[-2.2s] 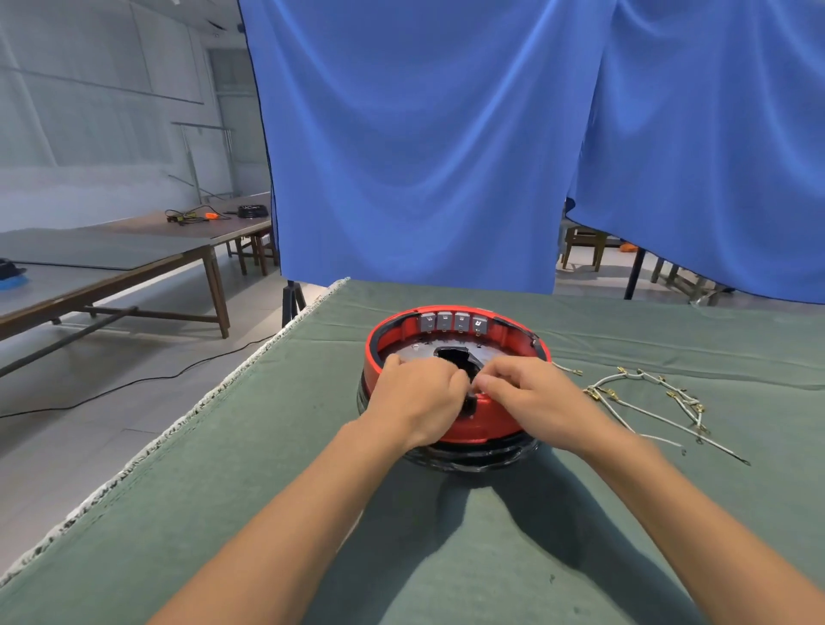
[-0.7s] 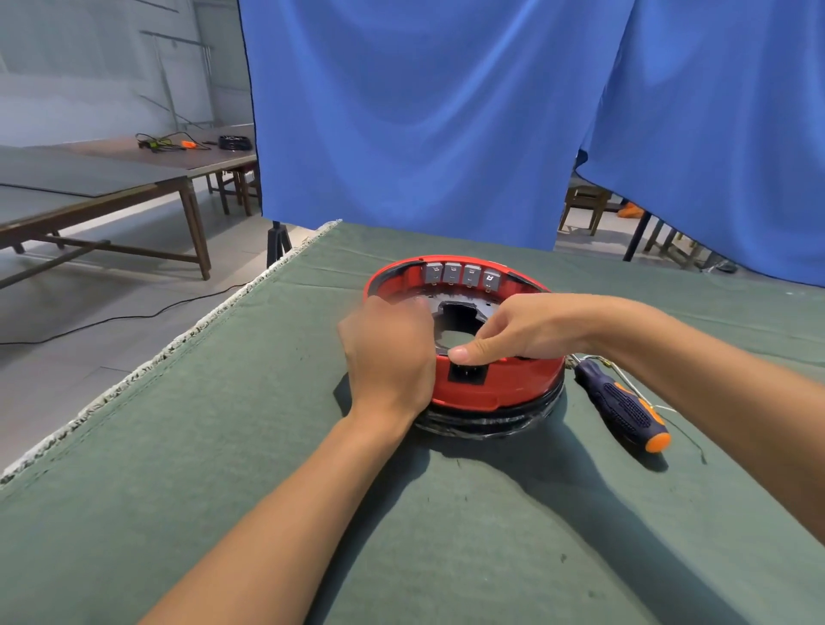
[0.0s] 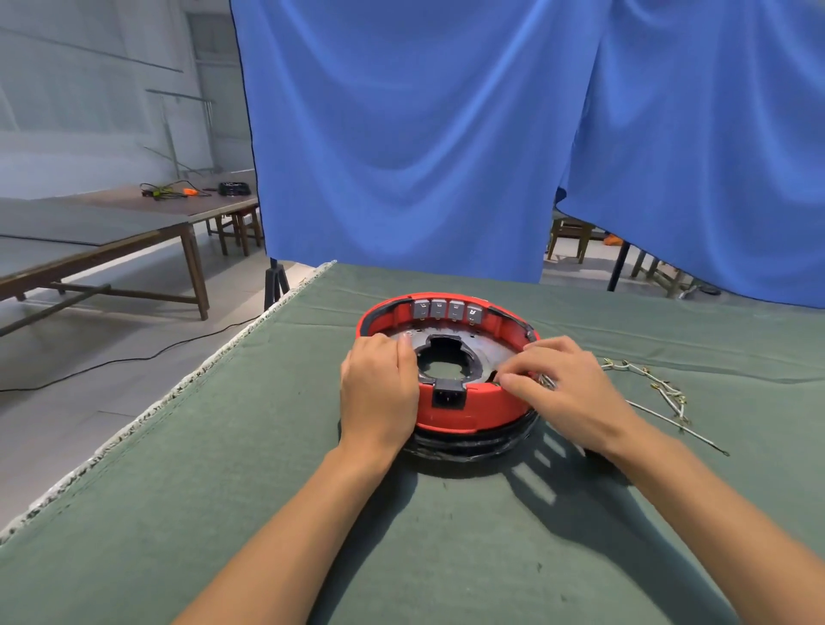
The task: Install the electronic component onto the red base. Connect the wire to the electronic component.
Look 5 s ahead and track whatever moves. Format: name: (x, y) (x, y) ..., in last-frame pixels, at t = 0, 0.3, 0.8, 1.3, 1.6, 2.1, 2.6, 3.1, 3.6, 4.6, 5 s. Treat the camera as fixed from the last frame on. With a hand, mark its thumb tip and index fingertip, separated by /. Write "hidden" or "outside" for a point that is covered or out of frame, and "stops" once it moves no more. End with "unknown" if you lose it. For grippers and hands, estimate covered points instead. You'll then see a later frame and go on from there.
round red base: (446, 367) (447, 382) (438, 382) (474, 357) (467, 359) (441, 381) (437, 383) (437, 383) (436, 385) (434, 425) (434, 425)
short single white wire: (678, 425) (678, 425) (678, 425) (678, 425) (623, 359) (593, 357) (541, 393) (544, 387) (449, 388) (458, 391) (468, 378)
left hand: (399, 334)/(407, 372) (451, 317)/(461, 329) (536, 371)/(525, 376) (557, 369)/(508, 385) (529, 351)/(491, 380) (453, 364)/(442, 386) (508, 322)/(517, 328) (495, 317)/(501, 323) (484, 333)/(491, 338) (487, 365)/(493, 375) (490, 373)/(492, 379)
right hand: (496, 373)/(494, 383) (480, 387)/(488, 384) (591, 372)/(583, 370) (613, 388)/(607, 393) (625, 357)/(622, 363) (560, 318)/(559, 326) (514, 335)/(511, 344) (526, 336)/(515, 341) (508, 362)/(515, 361) (522, 350)/(501, 347) (520, 348)/(503, 350)

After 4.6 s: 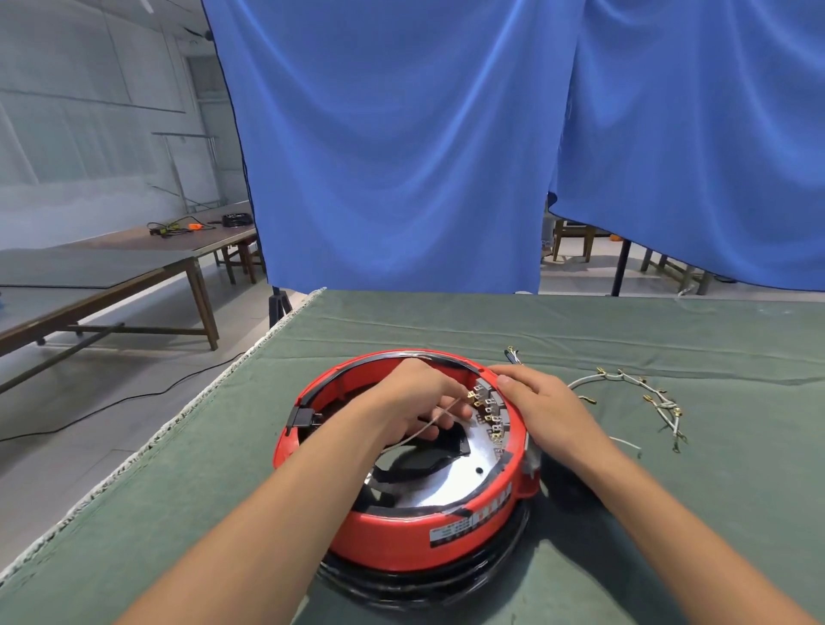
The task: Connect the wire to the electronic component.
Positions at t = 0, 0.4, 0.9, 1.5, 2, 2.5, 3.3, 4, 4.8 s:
short single white wire: (427, 425) (437, 410) (453, 410) (437, 425) (434, 429) (442, 423) (469, 413) (457, 419) (442, 428)
long white wire with multiple brass terminals: (627, 379) (627, 379) (627, 379) (627, 379) (627, 379) (627, 379) (620, 373) (510, 384) (549, 288)
left hand: (462, 392)/(469, 403) (466, 400)/(468, 407) (467, 402)/(474, 413) (462, 399)/(471, 411) (464, 395)/(477, 404) (467, 397)/(479, 409) (486, 367)/(469, 395) (480, 336)/(484, 374) (476, 321)/(482, 365)
right hand: (496, 374)/(474, 374) (493, 373)/(474, 377) (496, 374)/(474, 379) (495, 373)/(475, 389) (497, 374)/(489, 407) (498, 373)/(495, 407) (587, 419)/(586, 430) (486, 368)/(483, 382) (535, 384)/(540, 341)

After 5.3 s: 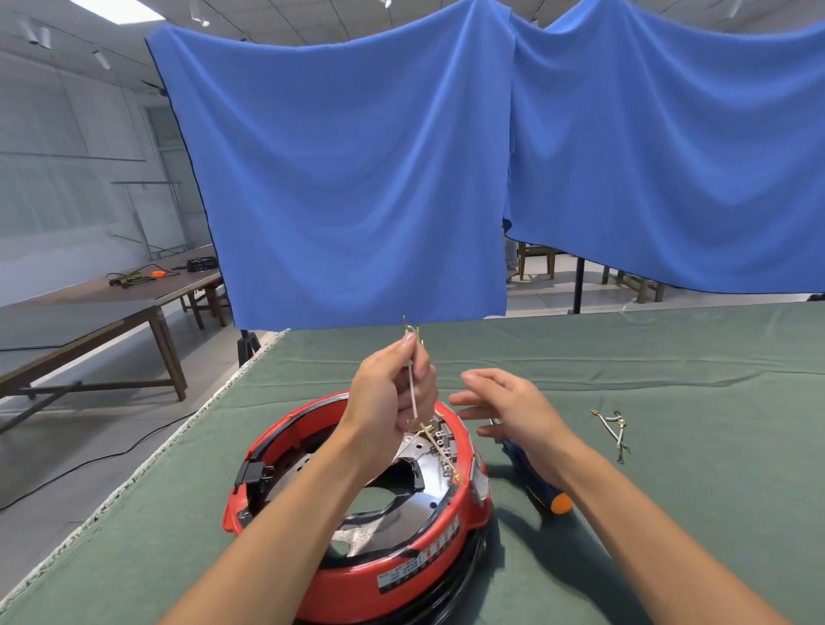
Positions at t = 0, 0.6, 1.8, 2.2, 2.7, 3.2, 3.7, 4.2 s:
long white wire with multiple brass terminals: (414, 348) (407, 346) (413, 323) (422, 328) (407, 330) (407, 331) (424, 373) (427, 410)
left hand: (415, 338)/(416, 377) (400, 347)/(400, 384) (363, 359)/(370, 354) (381, 362)/(394, 362) (366, 355)/(375, 353) (367, 357)/(376, 353) (393, 393)/(409, 391) (368, 387)/(384, 376)
right hand: (461, 374)/(455, 382) (407, 431)/(420, 409) (444, 398)/(448, 390) (455, 384)/(447, 400) (438, 381)/(435, 405) (428, 384)/(426, 405) (480, 356)/(482, 391) (446, 400)/(448, 419)

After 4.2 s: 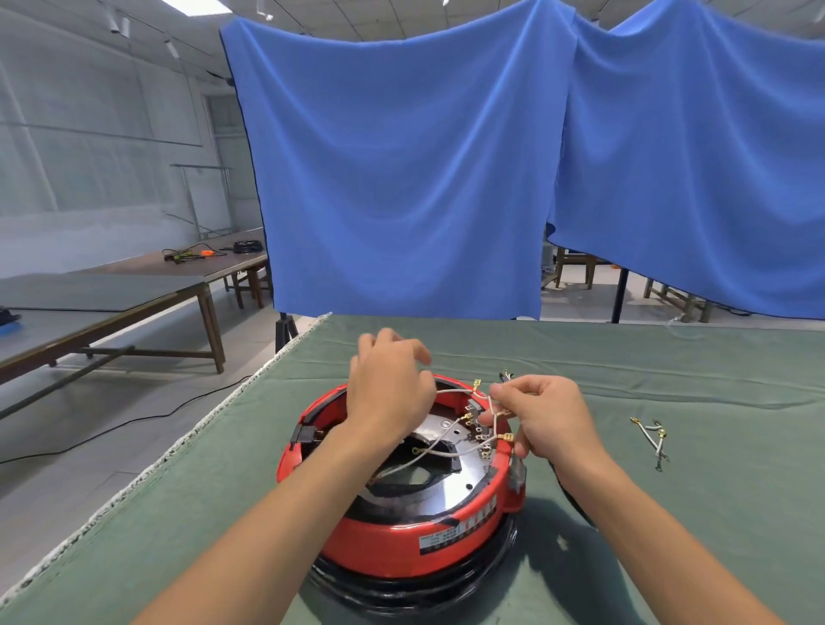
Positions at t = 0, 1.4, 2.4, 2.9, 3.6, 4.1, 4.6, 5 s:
long white wire with multiple brass terminals: (474, 393) (472, 390) (473, 372) (460, 425) (454, 435) (454, 439) (441, 441) (429, 438)
left hand: (416, 368)/(431, 360) (409, 347)/(418, 349) (389, 353)/(398, 364) (378, 405)/(362, 429) (432, 427)/(430, 441) (420, 423)/(419, 438) (393, 424)/(396, 441) (399, 406)/(402, 409)
right hand: (491, 387)/(492, 405) (494, 397)/(489, 407) (505, 393)/(497, 405) (480, 423)/(483, 448) (480, 430)/(479, 452) (477, 437)/(479, 451) (473, 443)/(469, 458) (464, 433)/(458, 444)

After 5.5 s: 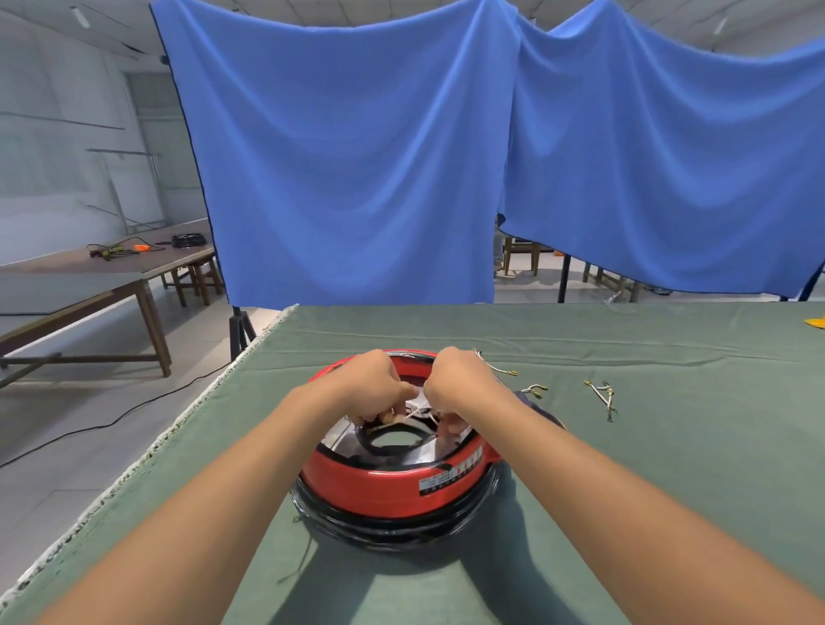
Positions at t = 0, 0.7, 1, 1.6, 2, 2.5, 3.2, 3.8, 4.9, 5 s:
long white wire with multiple brass terminals: (418, 411) (426, 429) (429, 429) (427, 413) (447, 418) (449, 419) (452, 415) (444, 410) stops
left hand: (414, 390)/(396, 417) (402, 407)/(396, 421) (412, 414)/(409, 425) (423, 398)/(413, 393) (439, 395)/(438, 400) (442, 392)/(446, 397) stops
right hand: (436, 387)/(440, 392) (464, 368)/(463, 365) (461, 368)/(465, 359) (466, 370)/(463, 364) (464, 369)/(462, 363) (470, 363)/(462, 366) stops

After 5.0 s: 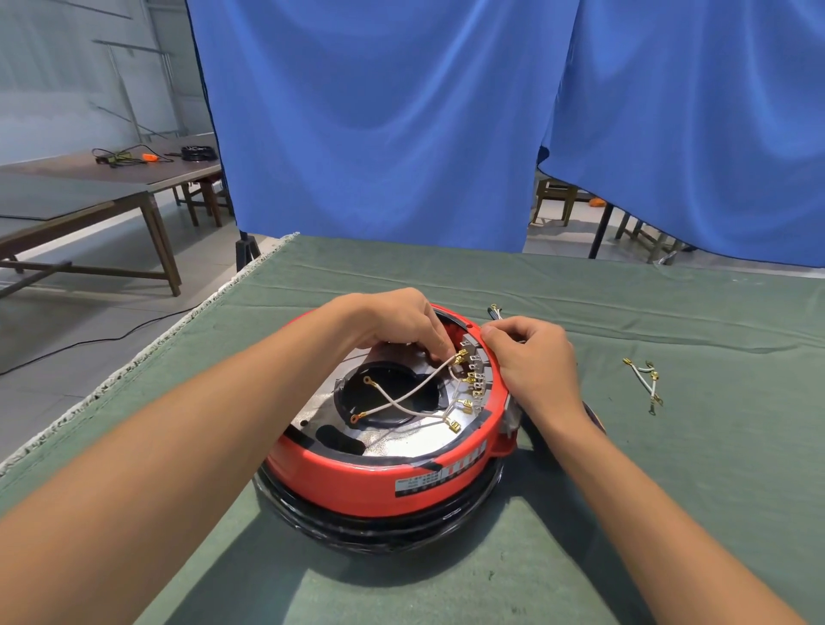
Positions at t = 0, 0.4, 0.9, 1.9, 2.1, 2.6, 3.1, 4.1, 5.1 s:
long white wire with multiple brass terminals: (452, 378) (450, 379) (452, 377) (456, 391) (452, 397) (449, 389) stops
left hand: (446, 358)/(450, 361) (442, 362)/(448, 364) (444, 357)/(452, 360) (461, 367)/(442, 367) (448, 356)/(443, 346) (428, 367)/(432, 363) (433, 359)/(435, 363) (439, 354)/(449, 358) (444, 356)/(453, 355)

